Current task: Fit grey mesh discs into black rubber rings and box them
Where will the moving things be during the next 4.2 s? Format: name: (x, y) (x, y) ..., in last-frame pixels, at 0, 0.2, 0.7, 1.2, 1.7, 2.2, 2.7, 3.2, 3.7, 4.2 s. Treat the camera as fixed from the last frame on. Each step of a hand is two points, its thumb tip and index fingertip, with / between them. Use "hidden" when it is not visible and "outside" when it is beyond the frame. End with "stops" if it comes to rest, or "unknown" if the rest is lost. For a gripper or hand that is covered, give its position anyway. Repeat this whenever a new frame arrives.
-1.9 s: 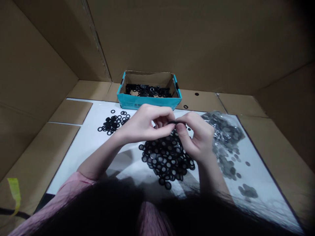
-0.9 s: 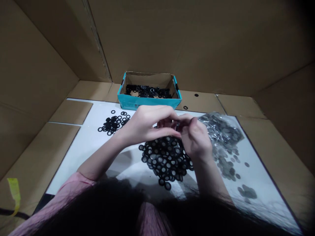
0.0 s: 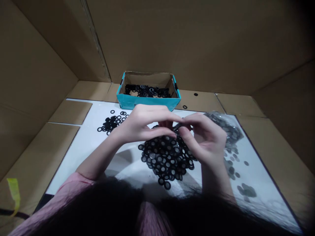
black rubber ring with mesh disc: (178, 127) (179, 127) (177, 127) (176, 124) (174, 126) (175, 122) (175, 121) (176, 123) (174, 122) (170, 130)
left hand: (177, 137)/(181, 127) (175, 131)/(170, 130) (174, 130)/(166, 132) (173, 128)/(165, 131) (170, 128)/(159, 134) (174, 126)/(164, 130) (174, 127)/(164, 129) (174, 124)/(164, 130) (178, 119)/(160, 128) (169, 131)/(173, 132)
right hand: (179, 128)/(180, 128) (177, 131)/(180, 132) (177, 131)/(180, 134) (174, 128)/(177, 129) (172, 129)/(174, 131) (173, 125)/(174, 126) (173, 123)/(174, 124) (173, 125)/(175, 128) (169, 128)/(174, 118) (169, 134)/(166, 125)

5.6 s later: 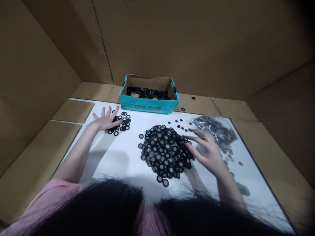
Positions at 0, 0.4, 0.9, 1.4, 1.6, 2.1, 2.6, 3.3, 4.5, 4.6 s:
black rubber ring: hidden hidden hidden hidden hidden hidden (116, 116) (165, 120) (166, 123) (165, 125)
grey mesh disc: hidden hidden hidden (221, 142) (212, 133) (194, 126) (190, 127) (170, 121) (166, 124) (164, 127)
left hand: (123, 119)/(118, 107) (118, 122)/(116, 115) (116, 119)/(114, 119) (116, 120)/(114, 116) (114, 117)/(114, 116) (118, 117)/(117, 116) (120, 116)/(119, 115) (164, 125)/(159, 117) (168, 124)/(160, 127) (166, 126)/(158, 128)
right hand: (189, 144)/(186, 140) (221, 160)/(220, 158) (222, 158)/(224, 160) (219, 144)/(223, 145) (210, 136)/(214, 137) (194, 128)/(196, 130) (190, 129)/(191, 129) (169, 122)/(179, 116) (167, 124)/(166, 133) (166, 124)/(166, 134)

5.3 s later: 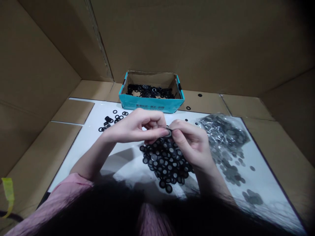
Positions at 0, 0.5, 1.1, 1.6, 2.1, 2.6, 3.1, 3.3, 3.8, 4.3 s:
black rubber ring: (169, 132) (172, 125) (171, 125) (171, 124) (165, 126) (170, 123) (171, 120) (172, 123) (172, 123) (174, 125)
left hand: (168, 135)/(158, 135) (174, 129)/(166, 129) (174, 129)/(168, 129) (171, 127)/(166, 129) (164, 130)/(160, 131) (168, 128)/(164, 128) (172, 121)/(168, 122) (170, 128)/(169, 128) (173, 129)/(169, 124) (170, 125)/(170, 126)
right hand: (171, 130)/(170, 142) (174, 127)/(173, 136) (174, 126)/(173, 138) (171, 126)/(173, 136) (166, 128)/(169, 134) (173, 125)/(172, 133) (174, 124)/(173, 134) (173, 124)/(173, 130) (175, 122)/(173, 132) (174, 126)/(167, 132)

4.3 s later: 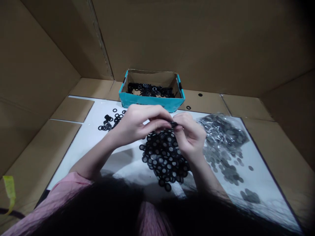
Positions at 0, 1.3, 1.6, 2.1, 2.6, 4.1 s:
black rubber ring: (174, 125) (171, 126) (170, 126) (168, 126) (175, 126) hidden
left hand: (170, 124)/(170, 125) (179, 136)/(173, 126) (176, 134)/(171, 124) (165, 130)/(164, 131) (176, 134)/(176, 121) (119, 119)/(118, 116)
right hand: (175, 125)/(168, 131) (175, 121)/(168, 137) (173, 122)/(170, 138) (172, 128)/(170, 135) (178, 121)/(174, 135) (180, 142)/(178, 135)

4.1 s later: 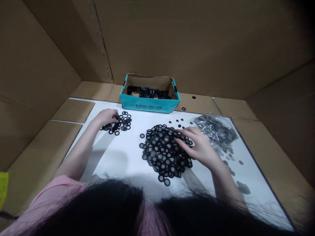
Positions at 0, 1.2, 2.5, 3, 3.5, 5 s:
black rubber ring: hidden (121, 112) (148, 112) (166, 128) stops
grey mesh disc: hidden hidden (220, 144) (172, 130) (170, 127) (168, 129)
left hand: (119, 120)/(118, 117) (123, 113)/(120, 114) (148, 114)/(147, 115) (166, 132)/(161, 131) (168, 131)/(163, 131) (168, 130)/(162, 131)
right hand: (177, 139)/(175, 133) (223, 152)/(220, 149) (221, 146)/(222, 148) (174, 130)/(176, 134) (172, 127)/(173, 131) (170, 130)/(169, 136)

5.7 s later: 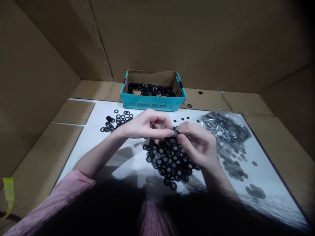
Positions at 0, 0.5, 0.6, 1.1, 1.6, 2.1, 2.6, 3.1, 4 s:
left hand: (176, 135)/(169, 136) (169, 137)/(166, 136) (172, 132)/(169, 132) (172, 137)/(167, 136) (177, 132)/(171, 132) (176, 131)/(170, 131) (171, 133)/(168, 134) (175, 131)/(171, 129) (176, 128)/(170, 130)
right hand: (177, 136)/(178, 141) (170, 133)/(174, 140) (172, 131)/(176, 139) (174, 135)/(176, 142) (176, 132)/(176, 138) (175, 131)/(176, 139) (174, 131)/(174, 135) (178, 129)/(177, 133) (178, 131)/(177, 135)

